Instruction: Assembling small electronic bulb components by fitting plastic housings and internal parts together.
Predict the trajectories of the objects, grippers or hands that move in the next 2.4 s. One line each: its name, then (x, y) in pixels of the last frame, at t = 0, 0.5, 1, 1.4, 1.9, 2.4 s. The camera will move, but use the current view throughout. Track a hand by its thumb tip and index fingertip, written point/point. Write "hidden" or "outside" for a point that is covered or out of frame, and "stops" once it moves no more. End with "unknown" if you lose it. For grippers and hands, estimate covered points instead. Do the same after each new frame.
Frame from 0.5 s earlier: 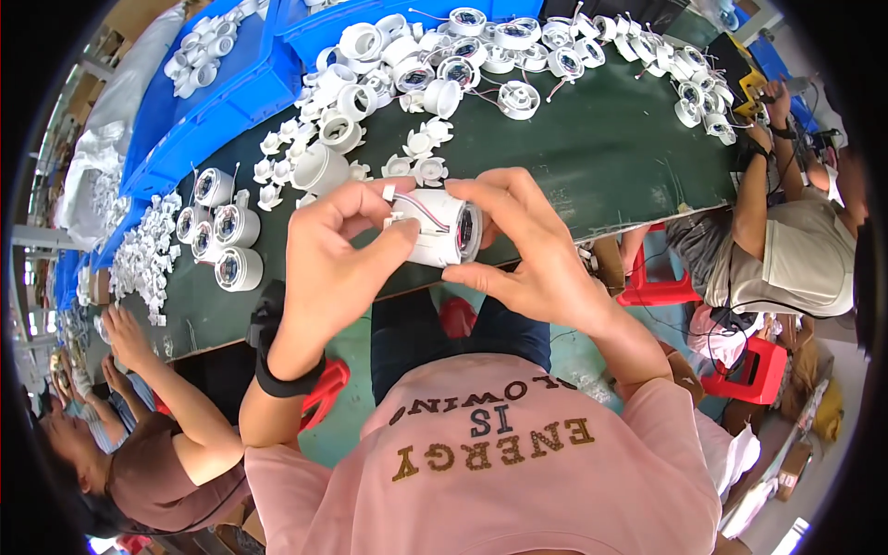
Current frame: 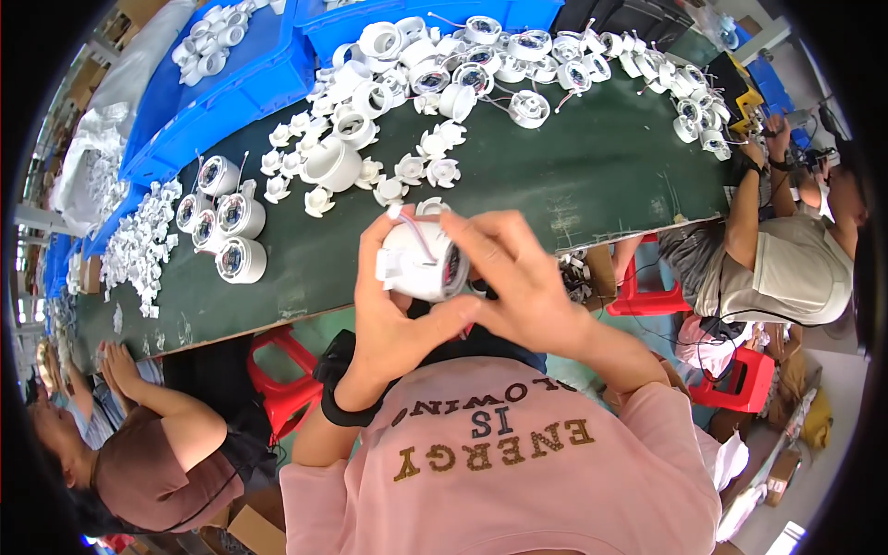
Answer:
white cylindrical lamp assembly with bracket and wires: (423, 259) (408, 268) (327, 264) (284, 259) (269, 257) (269, 257)
round white LED module with wire: (529, 108) (529, 108) (529, 108) (543, 123) (472, 162) (528, 155)
white cylindrical lamp assembly: (241, 259) (241, 259) (241, 259) (221, 267) (194, 275) (194, 275)
left hand: (468, 300)/(411, 210) (395, 280)/(380, 222) (328, 259)/(328, 250) (271, 248)/(275, 246) (370, 239)/(353, 217) (452, 196)/(447, 165)
right hand: (451, 299)/(447, 221) (428, 316)/(421, 223) (479, 203)/(469, 161) (546, 135)/(527, 100) (482, 174)/(483, 130) (535, 164)/(532, 127)

